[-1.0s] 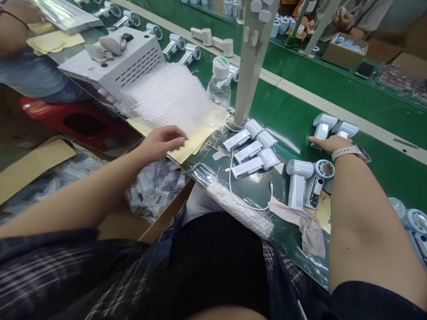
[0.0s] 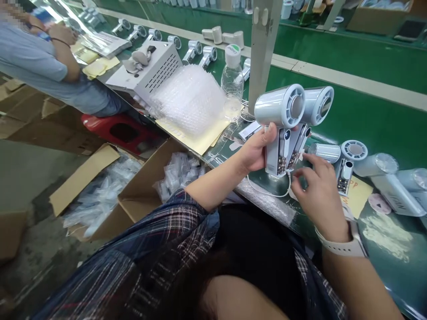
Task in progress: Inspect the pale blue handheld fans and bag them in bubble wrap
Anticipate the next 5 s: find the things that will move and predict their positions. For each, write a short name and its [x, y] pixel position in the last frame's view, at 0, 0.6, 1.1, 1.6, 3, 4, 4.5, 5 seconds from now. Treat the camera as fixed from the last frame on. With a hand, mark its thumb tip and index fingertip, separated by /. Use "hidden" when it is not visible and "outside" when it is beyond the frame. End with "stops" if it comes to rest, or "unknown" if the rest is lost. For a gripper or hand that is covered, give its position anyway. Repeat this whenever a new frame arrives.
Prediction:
pale blue handheld fan: [279, 124] [271, 130] [267, 130] hidden [294, 157] [295, 165] [301, 163] [299, 161]
pale blue handheld fan: hidden hidden hidden hidden [347, 191] [338, 194] [345, 187] [351, 191]
white charging cable: [270, 194] hidden hidden hidden [251, 165] stops
left hand: [231, 111]/[250, 130] [204, 110]/[252, 127] [207, 116]/[249, 143] unknown
right hand: [242, 177]/[242, 175] [229, 186]/[230, 191] [234, 189]/[233, 194] [243, 185]/[242, 196] [280, 203]/[281, 184] [282, 201]/[275, 184] [286, 197]/[275, 181] [287, 197]/[281, 183]

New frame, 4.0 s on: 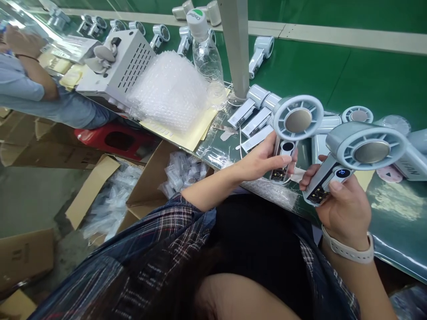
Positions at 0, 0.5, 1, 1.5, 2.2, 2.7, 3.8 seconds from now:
pale blue handheld fan: [291, 137] [297, 133] [295, 131] [290, 135] [323, 147] [311, 152] [322, 157]
pale blue handheld fan: [348, 164] [352, 154] [358, 157] [355, 157] [375, 172] [359, 179] [358, 174]
left hand: [254, 165]/[246, 146] [252, 167]/[246, 144] [252, 159]/[244, 138] [249, 170]/[240, 141] [257, 170]/[256, 149] [256, 159]/[258, 154] [263, 172]/[252, 153]
right hand: [283, 180]/[275, 162] [287, 175]/[275, 158] [289, 174]/[281, 160] [280, 180]/[284, 166] [321, 188]/[297, 175] [324, 178]/[285, 175] [306, 175]/[287, 161]

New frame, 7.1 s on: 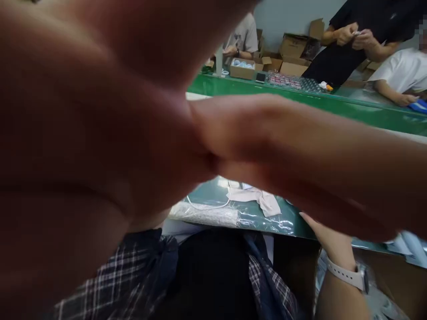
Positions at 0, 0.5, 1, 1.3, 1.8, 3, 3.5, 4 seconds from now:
pale blue handheld fan: [207, 150] [207, 150] [207, 150] [202, 153] [224, 150] [199, 149] [194, 148] [197, 166]
pale blue handheld fan: [237, 111] [237, 111] [237, 111] [231, 108] [237, 143] [204, 137] [198, 139] [205, 153]

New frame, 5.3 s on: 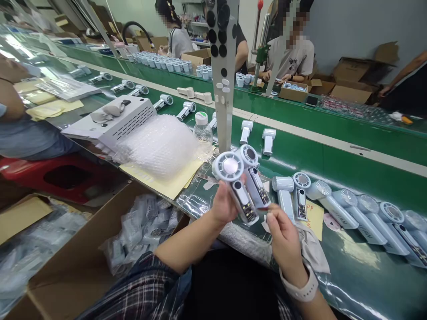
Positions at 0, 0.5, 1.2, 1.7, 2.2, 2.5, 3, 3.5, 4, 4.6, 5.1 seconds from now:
pale blue handheld fan: [236, 182] [250, 199] [260, 206] [266, 210] [262, 208] [256, 210] [258, 209] [255, 205] [260, 208] [273, 224] [261, 219]
pale blue handheld fan: [253, 172] [296, 218] [292, 219] [301, 224] [299, 225] [294, 227] [299, 225] [298, 223] [296, 222] [301, 240] [305, 242]
white charging cable: [257, 222] [229, 204] stops
left hand: [174, 185]/[198, 192] [202, 191]/[209, 198] [222, 226]/[215, 207] [223, 233]/[219, 212] [221, 225]/[215, 209] [216, 219]/[214, 209] [216, 220]/[214, 205] [223, 219]/[208, 198] [213, 212]/[210, 205] [222, 226]/[214, 215] [215, 216]/[217, 213]
right hand: [220, 214]/[216, 219] [242, 226]/[232, 208] [241, 228]/[235, 215] [243, 231]/[237, 216] [240, 230]/[238, 217] [242, 228]/[234, 216] [249, 226]/[238, 218] [253, 228]/[240, 222] [269, 230]/[238, 220] [263, 233]/[241, 227] [265, 229]/[245, 222]

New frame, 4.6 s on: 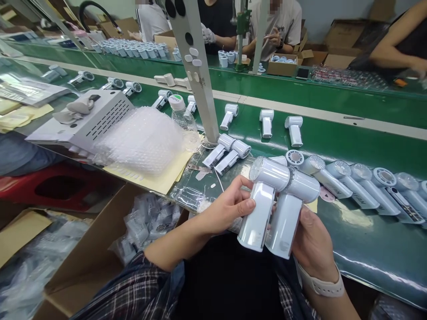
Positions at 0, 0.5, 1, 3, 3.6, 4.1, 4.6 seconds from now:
pale blue handheld fan: [263, 196] [251, 193] [266, 193] [229, 227] outside hidden hidden
pale blue handheld fan: [292, 207] [295, 209] [295, 201] hidden outside hidden hidden
pale blue handheld fan: [267, 122] [267, 122] [267, 122] [267, 122] [267, 122] [267, 122] [357, 62]
pale blue handheld fan: [294, 130] [294, 130] [294, 130] [294, 130] [294, 130] [294, 130] [404, 37]
left hand: [209, 205]/[205, 196] [203, 196]/[208, 194] [213, 212]/[215, 189] [177, 227]/[176, 161] [248, 219]/[253, 193] [229, 191]/[226, 191] [231, 194]/[225, 194]
right hand: [254, 206]/[234, 203] [256, 202]/[237, 198] [249, 195]/[243, 186] unknown

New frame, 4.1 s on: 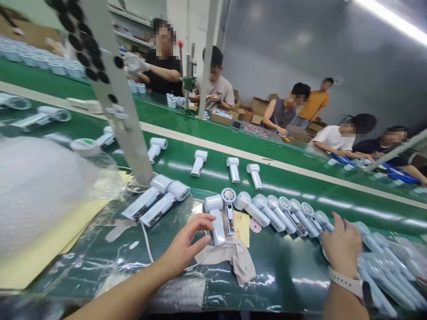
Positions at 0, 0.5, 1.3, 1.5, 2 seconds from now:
pale blue handheld fan: [234, 169] [222, 159] [142, 227] [118, 233] [92, 243]
pale blue handheld fan: [254, 175] [233, 159] [178, 203] [164, 203] [154, 203]
white charging cable: [149, 252] [149, 252] [176, 254] [165, 261] [138, 282]
left hand: [162, 238]/[163, 237] [166, 240]/[163, 239] [93, 230]/[127, 227] [48, 242]/[117, 228] [23, 254]/[111, 240]
right hand: [272, 229]/[273, 216] [183, 176]/[187, 172] [156, 233]/[156, 235] [139, 254]/[141, 254] [119, 278]/[123, 291]

